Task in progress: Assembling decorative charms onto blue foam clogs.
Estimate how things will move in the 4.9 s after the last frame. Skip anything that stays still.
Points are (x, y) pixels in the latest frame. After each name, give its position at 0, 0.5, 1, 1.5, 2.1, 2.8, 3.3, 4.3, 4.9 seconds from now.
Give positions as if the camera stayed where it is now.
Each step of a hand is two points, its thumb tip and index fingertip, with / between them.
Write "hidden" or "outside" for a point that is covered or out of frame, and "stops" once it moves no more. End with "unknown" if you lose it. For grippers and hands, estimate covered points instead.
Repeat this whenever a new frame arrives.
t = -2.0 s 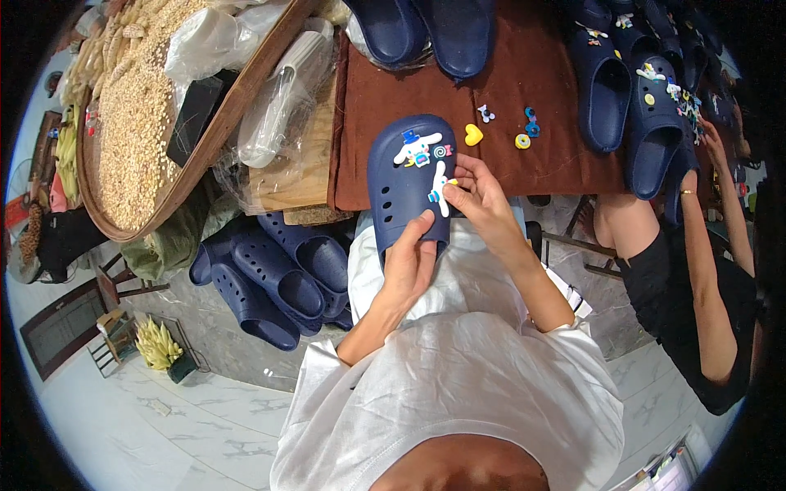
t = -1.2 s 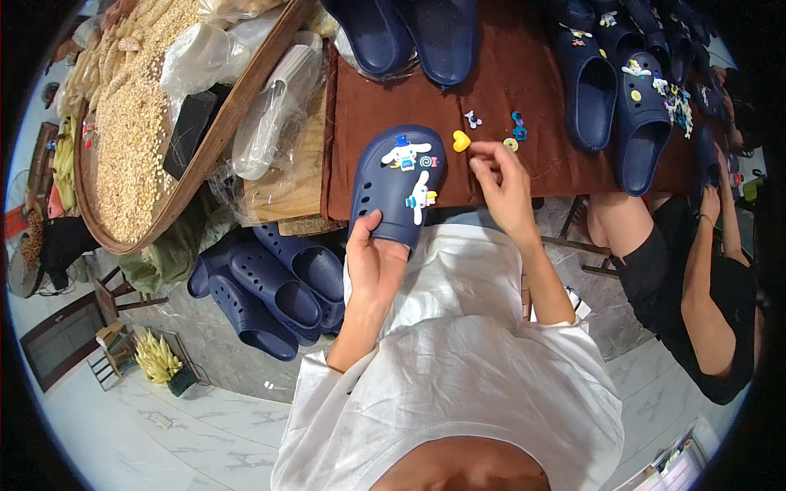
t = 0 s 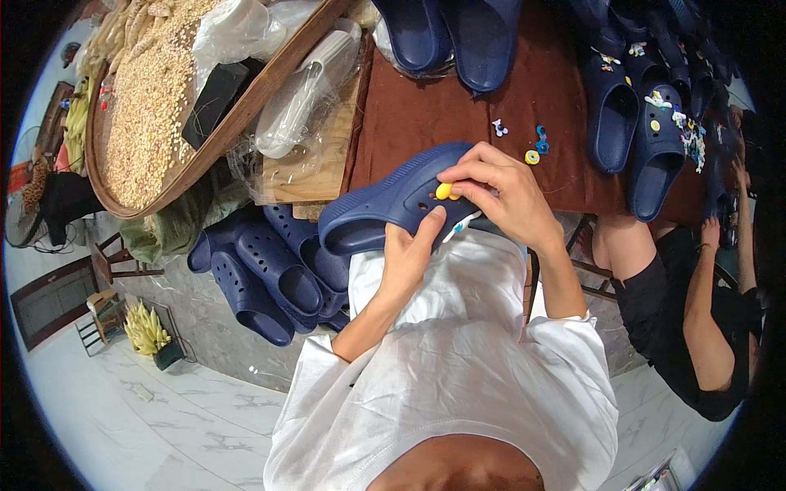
navy foam clog with white puppy charms: (403, 201) (404, 199) (408, 200) (421, 199) (432, 203) (433, 202) (425, 199) (426, 197) (434, 193)
yellow heart charm: (443, 190) (440, 190) (443, 199) (448, 198) (450, 188) (453, 190) (456, 191) (463, 193) (464, 186)
round yellow charm: (532, 157) (532, 157) (532, 157) (532, 157) (532, 157) (530, 158) (438, 207) (435, 200) (434, 192)
left hand: (440, 210)/(438, 182) (437, 198)/(438, 185) (446, 201)/(446, 190) (440, 196)/(440, 189) (418, 196)/(433, 190) (409, 203)/(423, 197) (415, 200)/(427, 207) (439, 202)/(439, 193) (431, 194)/(440, 191)
right hand: (458, 187)/(452, 177) (453, 191)/(451, 182) (452, 198)/(452, 187) (469, 213)/(471, 184) (482, 183)/(476, 167) (527, 163)/(535, 151) (449, 218)/(441, 201) (473, 220)/(477, 209) (494, 218)/(495, 211)

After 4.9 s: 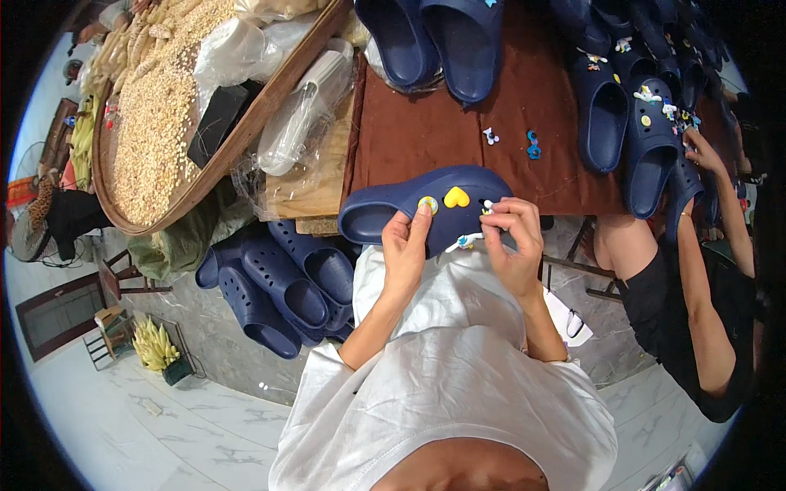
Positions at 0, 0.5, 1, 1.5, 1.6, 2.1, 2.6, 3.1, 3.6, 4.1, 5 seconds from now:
navy foam clog with white puppy charms: (426, 206) (440, 212) (488, 156) (551, 114) (569, 99) outside (555, 83) (533, 48) stops
yellow heart charm: (456, 198) (455, 195) (461, 132) (515, 80) (525, 71) outside (527, 47) (508, 12) hidden hidden hidden
round yellow charm: (427, 205) (421, 204) (431, 159) (480, 115) (489, 106) outside (520, 77) (505, 27) hidden hidden hidden
left hand: (425, 207)/(434, 204) (417, 199)/(424, 200) (410, 153)/(443, 144) (455, 113)/(490, 110) (468, 117)/(503, 113) (397, 164)/(399, 152) (399, 167)/(403, 156) (399, 169)/(404, 158) (408, 166)/(413, 153) (348, 229)/(349, 217) (242, 321)/(249, 316)
right hand: (487, 227)/(487, 220) (494, 222)/(497, 218) (428, 264)/(455, 212) (453, 233)/(488, 190) (471, 219)/(509, 180) (585, 66)/(583, 51) (558, 175)/(553, 154) (541, 99)/(537, 98) (542, 89)/(537, 88) (549, 97)/(561, 90) (474, 201)/(468, 195)

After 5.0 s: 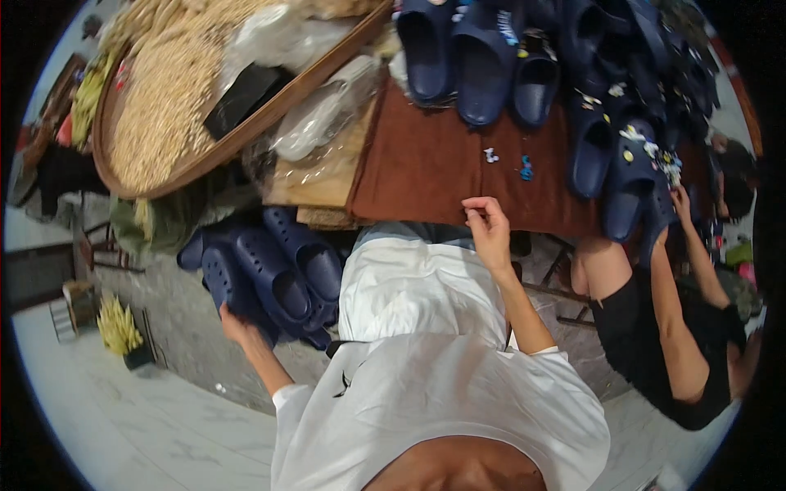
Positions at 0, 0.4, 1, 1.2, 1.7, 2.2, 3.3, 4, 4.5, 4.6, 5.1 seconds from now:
navy foam clog: (236, 295) (224, 278) (426, 209) (430, 203) (424, 204) (417, 207) (431, 208) (429, 201) (431, 202) (430, 203) (430, 213)
small white figure charm: (490, 155) (490, 155) (493, 153) (503, 150) (461, 163) (470, 169) (465, 175) (460, 162) (466, 164) stops
blue flower charm: (526, 173) (526, 173) (526, 173) (526, 173) (526, 173) hidden hidden (509, 170) (479, 178) (479, 179) (477, 194)
left hand: (220, 304)/(227, 301) (202, 308)/(206, 301) (429, 233)/(416, 208) (415, 220)/(426, 206) (419, 181)/(438, 170) (410, 183)/(436, 173) (454, 200)/(457, 182) (460, 190)/(459, 172) (464, 193)/(466, 176) (464, 195)/(465, 176) unknown
right hand: (470, 210)/(465, 204) (500, 192)/(497, 185) (492, 158)/(500, 151) (505, 156)/(506, 149) (470, 166)/(469, 161) (477, 170)/(480, 163) (502, 173)/(503, 161) (514, 177)/(514, 170) (487, 181)/(487, 171) (486, 183)/(489, 172) (478, 196)/(486, 160)

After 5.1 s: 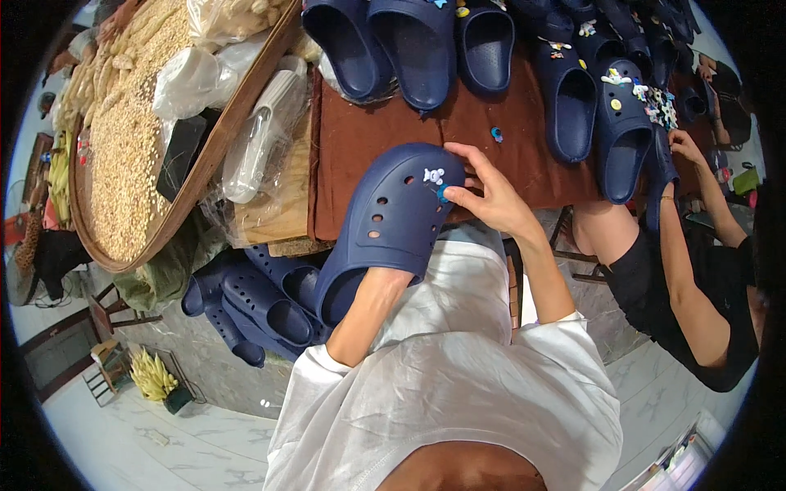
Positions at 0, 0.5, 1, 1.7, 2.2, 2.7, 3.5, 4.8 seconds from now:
navy foam clog: (391, 230) (397, 228) (395, 215) (389, 227) (380, 236) (387, 245) (364, 211) (326, 174)
small white figure charm: (429, 164) (434, 166) (439, 168) (442, 179) hidden hidden (386, 145) (308, 109)
blue flower charm: (442, 193) (447, 193) (448, 187) (451, 199) hidden hidden (402, 157) (323, 113)
round blue charm: (496, 134) (496, 134) (496, 134) (496, 133) (431, 189) (441, 194) (366, 152) (292, 125)
right hand: (444, 193)/(447, 148) (451, 193)/(452, 153) (454, 186)/(460, 146) (498, 140)/(500, 128) (439, 193)/(434, 180) (445, 193)/(446, 166) (407, 181)/(417, 139) (429, 166)/(421, 155)

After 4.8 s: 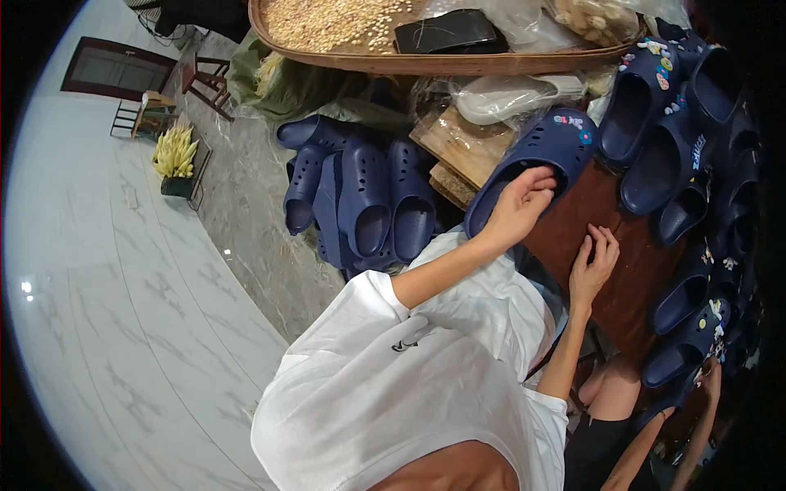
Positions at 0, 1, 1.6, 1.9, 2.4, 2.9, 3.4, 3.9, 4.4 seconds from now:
left hand: (547, 189)/(551, 174) (508, 244)/(525, 225) (541, 247)/(559, 246) (580, 249)/(596, 246) (573, 239)/(591, 225) (571, 240)/(589, 227) (588, 245)/(601, 228) (513, 284)/(531, 281) (500, 275)/(516, 271)
right hand: (591, 239)/(593, 227) (584, 240)/(588, 231) (581, 241)/(587, 233) (578, 246)/(585, 236) (583, 245)/(586, 236) (575, 247)/(581, 237) (589, 245)/(593, 238) (595, 243)/(594, 231) (591, 237)/(597, 225)

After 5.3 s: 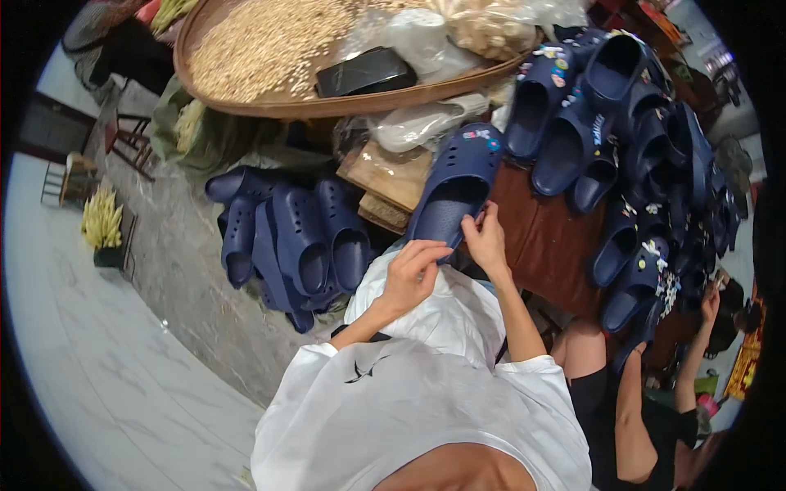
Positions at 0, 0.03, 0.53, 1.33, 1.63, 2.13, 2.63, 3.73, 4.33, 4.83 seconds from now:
navy foam clog with white puppy charms: (596, 178) (596, 178) (596, 178) (599, 177) (595, 174) (590, 190) (580, 214) (562, 242) (553, 250) (537, 258)
navy foam clog: (456, 188) (457, 186) (480, 204) (463, 181) (454, 182) (449, 180) (460, 181) stops
yellow heart charm: (602, 146) (602, 146) (602, 146) (602, 146) (598, 144) (590, 162) (581, 187) (563, 218) (556, 219) (545, 231)
round yellow charm: (597, 154) (597, 154) (597, 154) (597, 154) (593, 152) (585, 170) (576, 198) hidden (552, 229) (533, 240)
small white figure charm: (483, 134) (484, 135) (501, 149) (494, 133) (486, 132) (483, 133) (491, 132) stops
blue flower charm: (494, 145) (495, 145) (513, 159) (505, 144) (495, 144) (493, 144) (501, 143) stops
round blue charm: (469, 135) (471, 134) (486, 154) (478, 134) (468, 134) (466, 134) (475, 134) stops
left hand: (430, 261)/(447, 251) (433, 258)/(450, 248) (463, 247)/(473, 226) (476, 198)/(466, 180) (473, 201)/(460, 189) (470, 200)/(456, 194) (461, 219)/(461, 202) (545, 228)/(541, 219) (546, 232)/(542, 219) (542, 243)/(530, 221)
right hand: (466, 216)/(485, 203) (468, 217)/(487, 203) (483, 240)/(504, 218) (578, 199)/(590, 191) (561, 192)/(578, 181) (559, 216)/(571, 206) (544, 247)/(557, 236) (511, 280)/(520, 271) (567, 230)/(576, 235) (552, 250)/(564, 258)

